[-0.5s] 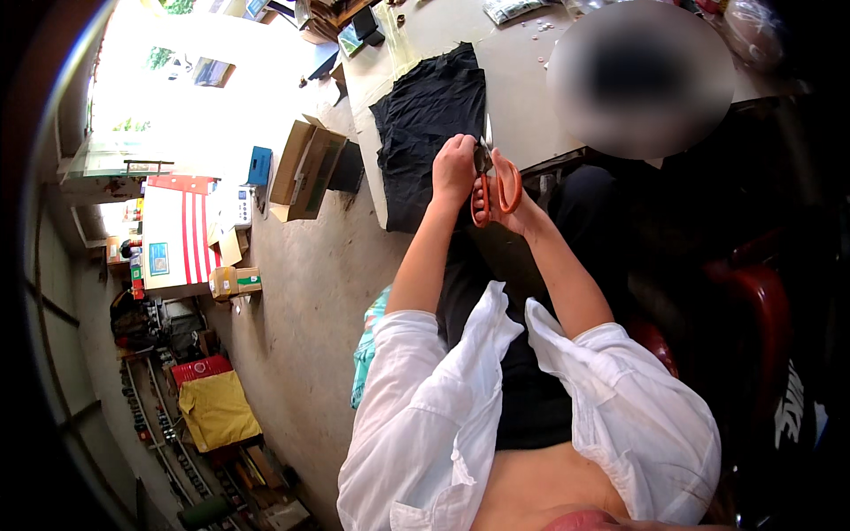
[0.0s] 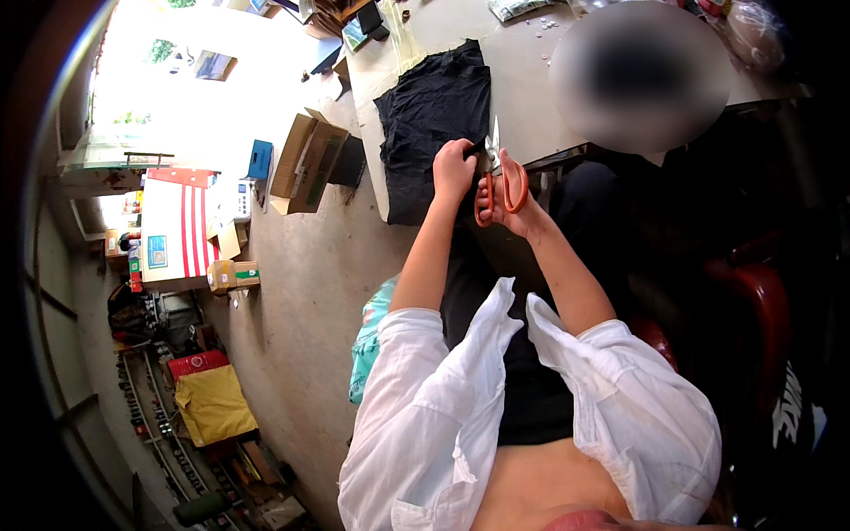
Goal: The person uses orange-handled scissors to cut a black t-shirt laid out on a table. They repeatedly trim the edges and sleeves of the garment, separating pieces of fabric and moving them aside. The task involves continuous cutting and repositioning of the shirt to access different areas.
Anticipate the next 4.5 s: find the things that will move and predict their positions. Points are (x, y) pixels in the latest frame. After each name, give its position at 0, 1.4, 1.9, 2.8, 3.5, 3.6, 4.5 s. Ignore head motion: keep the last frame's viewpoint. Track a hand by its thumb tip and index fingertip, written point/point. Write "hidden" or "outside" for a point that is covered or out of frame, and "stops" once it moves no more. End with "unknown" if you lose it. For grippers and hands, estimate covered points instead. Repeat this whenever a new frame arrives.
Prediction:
orange-handled scissors: (497, 169) (509, 137) (514, 138) (521, 136) (522, 111) (521, 101) (522, 127)
black t-shirt fabric: (430, 125) (446, 133) stops
left hand: (472, 156)/(470, 149) (474, 189)/(467, 188) (473, 178)/(469, 171) (498, 123)/(497, 121) (499, 126)/(498, 128) (497, 126)/(497, 128) (500, 130)/(500, 122)
right hand: (509, 152)/(484, 187) (517, 115)/(507, 148) (521, 111)/(504, 147) (525, 121)/(503, 155) (523, 94)/(514, 127) (525, 85)/(510, 121) (532, 103)/(507, 139)

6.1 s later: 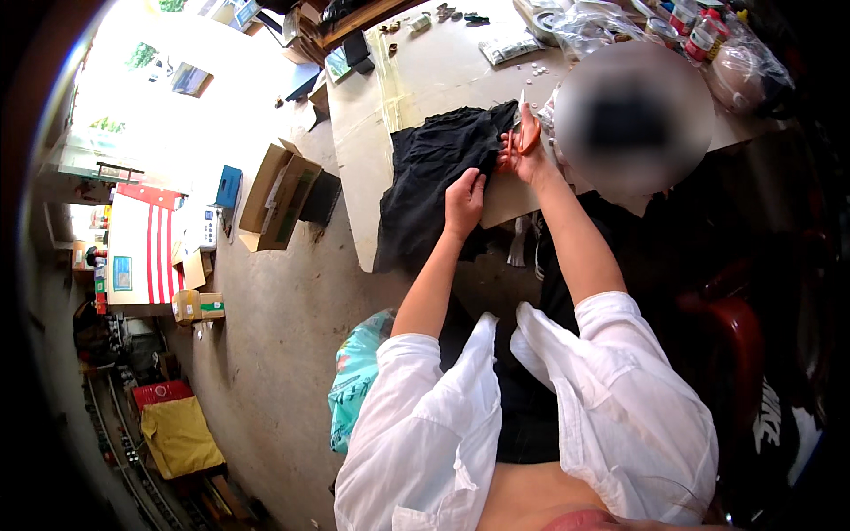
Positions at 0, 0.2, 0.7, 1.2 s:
orange-handled scissors: (521, 125) (521, 119) (527, 103) (517, 137)
right hand: (530, 101)/(507, 135) (527, 93)/(516, 125) (532, 80)/(514, 113) (488, 134)/(507, 152)

